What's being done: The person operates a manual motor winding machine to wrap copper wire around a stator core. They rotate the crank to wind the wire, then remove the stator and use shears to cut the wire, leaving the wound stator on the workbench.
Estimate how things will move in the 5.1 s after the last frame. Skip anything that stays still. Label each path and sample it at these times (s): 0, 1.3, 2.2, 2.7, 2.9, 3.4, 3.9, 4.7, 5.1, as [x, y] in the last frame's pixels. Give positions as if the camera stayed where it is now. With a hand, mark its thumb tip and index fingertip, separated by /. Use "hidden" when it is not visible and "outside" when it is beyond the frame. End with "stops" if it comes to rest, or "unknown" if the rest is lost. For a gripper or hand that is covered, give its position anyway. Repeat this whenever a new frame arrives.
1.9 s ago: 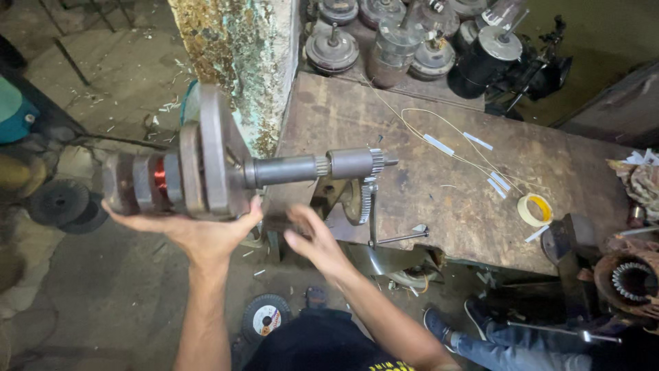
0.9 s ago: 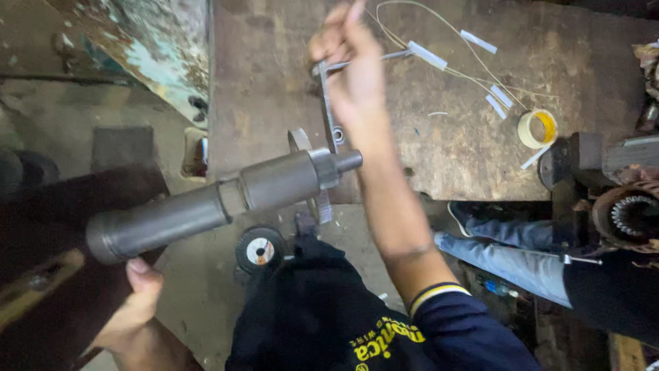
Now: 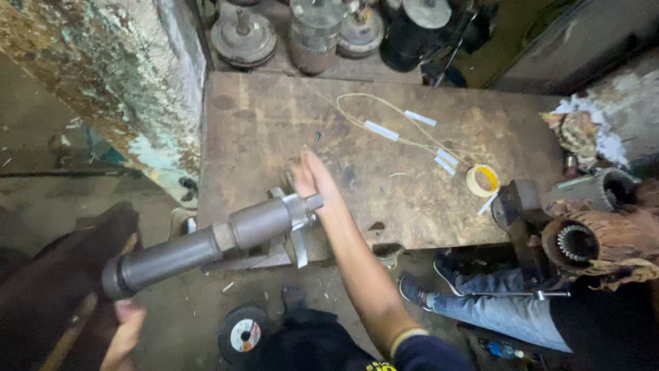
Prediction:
stepped coil former with copper windings: [57, 299] [50, 292] [45, 311] [52, 299] [143, 250] [186, 218] [115, 247] outside outside
slotted end plate with metal washer: hidden hidden hidden hidden [24, 289] [75, 246] outside outside outside
winding machine crank handle: [291, 180] [310, 217] [342, 235] [304, 155] [353, 184] hidden hidden hidden hidden
left hand: [131, 294]/[114, 284] [87, 289]/[62, 282] [112, 289]/[90, 275] [168, 259]/[137, 237] [102, 323]/[80, 271] [188, 242]/outside [148, 256]/outside outside outside
right hand: [307, 149]/[299, 145] [331, 212]/[322, 208] [385, 185]/[377, 190] [322, 154]/[307, 145] [369, 182]/[362, 177] [148, 195]/[112, 178] outside/[58, 200] outside outside

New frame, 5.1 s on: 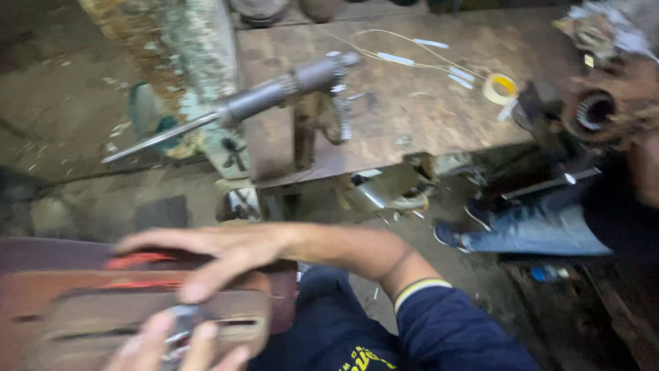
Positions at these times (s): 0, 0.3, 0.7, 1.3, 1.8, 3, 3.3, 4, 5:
stepped coil former with copper windings: [144, 294] [344, 250] [416, 197] [406, 125] [401, 115] [409, 102] stops
slotted end plate with metal washer: [165, 325] [365, 250] [427, 176] [407, 92] [405, 92] [417, 78] stops
left hand: [221, 319]/[250, 332] [345, 274]/[378, 288] [397, 201]/[420, 207] [385, 128]/[404, 116] [383, 130]/[406, 121] [393, 136]/[415, 117] [381, 174]/[384, 153] [363, 260]/[366, 255] outside
right hand: [196, 295]/[137, 255] [373, 244]/[341, 218] [426, 181]/[406, 171] [396, 99]/[381, 111] [400, 101]/[388, 103] [425, 107]/[407, 113] [433, 109]/[416, 115] [471, 106]/[463, 104] [380, 255]/[371, 246]

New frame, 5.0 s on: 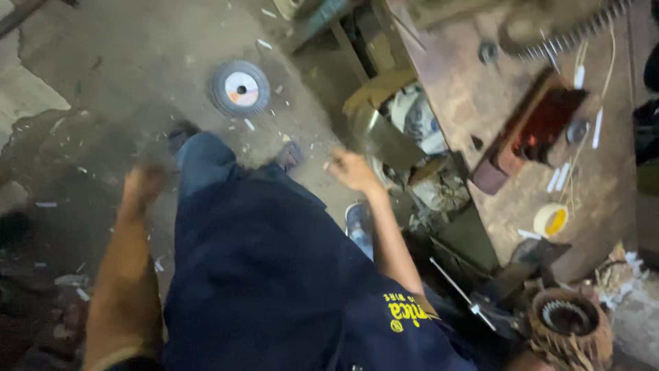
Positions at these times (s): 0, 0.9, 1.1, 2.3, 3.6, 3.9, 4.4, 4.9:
left hand: [172, 168]/[162, 161] [15, 7]/outside [94, 26]/[77, 30] outside outside outside outside outside
right hand: [324, 168]/[328, 155] [169, 38]/[175, 39] [209, 56]/[227, 63] outside outside outside outside outside

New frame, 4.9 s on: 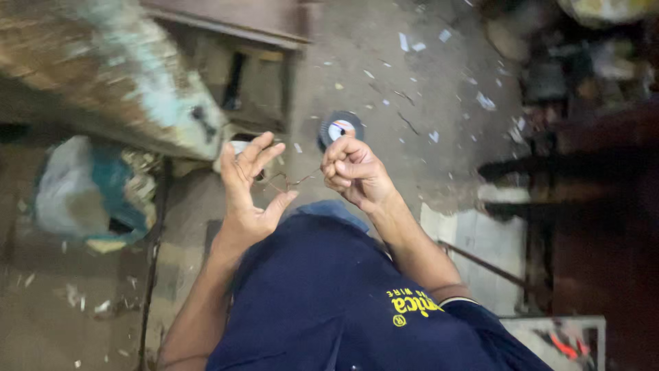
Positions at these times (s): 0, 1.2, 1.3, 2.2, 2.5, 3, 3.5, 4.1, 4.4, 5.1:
brass-handled shears: hidden hidden hidden outside outside outside outside outside [623, 50] [498, 42]
bundle of copper wire strands: [283, 181] [636, 251] [640, 307] outside outside [618, 253] [600, 200] [579, 98] [551, 84] [388, 43]
left hand: [293, 192]/[231, 143] [627, 242]/[649, 251] [612, 250]/[627, 256] outside outside [609, 225]/[594, 229] [585, 190]/[570, 194] [569, 124]/[561, 127] [553, 111]/[549, 109] [405, 76]/[407, 78]
right hand: [341, 164]/[336, 160] [633, 283]/[629, 276] [650, 321]/[649, 313] [615, 324]/[610, 307] outside outside [610, 287]/[564, 279] [628, 115]/[576, 128] [583, 89]/[548, 104] [494, 58]/[478, 75]

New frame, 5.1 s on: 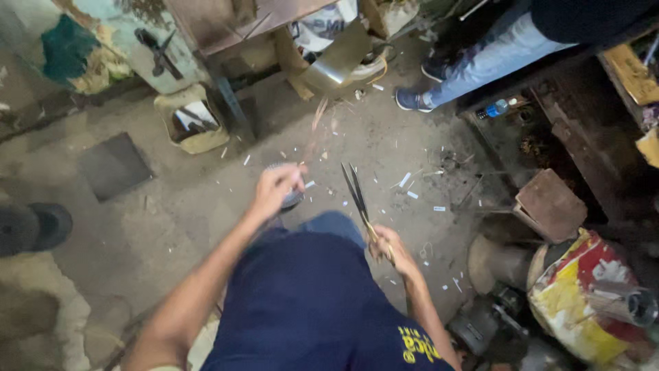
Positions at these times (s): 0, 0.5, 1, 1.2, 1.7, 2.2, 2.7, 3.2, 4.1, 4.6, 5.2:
brass-handled shears: [368, 222] [339, 39] outside outside outside outside outside outside [353, 9] [371, 9] outside
bundle of copper wire strands: [312, 139] [298, 16] outside outside outside outside outside outside outside hidden hidden
left hand: [298, 174]/[305, 180] [294, 52]/[302, 48] [275, 24]/[282, 23] [270, 20]/[278, 19] [265, 15]/[272, 13] [267, 20]/[274, 16] [271, 12]/[278, 18] [269, 14]/[276, 20] [283, 18]/[284, 12] [229, 4]/outside outside
right hand: [377, 238]/[368, 242] [351, 72]/[357, 78] [318, 14]/[331, 31] [308, 10]/[326, 29] [305, 1]/[319, 27] [306, 3]/[321, 24] [308, 8]/[324, 27] [303, 16]/[322, 23] [373, 37]/[373, 63] [392, 32]/[390, 59] [425, 3]/[441, 1]

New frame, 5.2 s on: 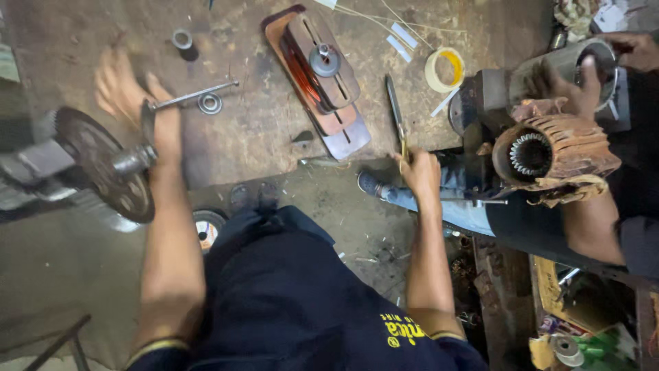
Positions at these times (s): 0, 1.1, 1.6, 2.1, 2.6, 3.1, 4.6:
slotted end plate with metal washer: [323, 61] [320, 66] [313, 68] [275, 141] [191, 170] [196, 160] [196, 160]
brass-handled shears: [401, 134] hidden [389, 61] stops
left hand: [152, 77]/[125, 46] [326, 115]/[312, 113] [314, 113]/[308, 113] [278, 185]/[271, 184] [207, 207]/[198, 208] [293, 87]/[268, 84] [326, 118]/[329, 102]
right hand: [393, 155]/[409, 159] [347, 73]/[351, 70] [338, 75]/[340, 74] [349, 77]/[351, 72] [356, 78]/[359, 75] [349, 80]/[352, 79] [354, 95]/[353, 94]

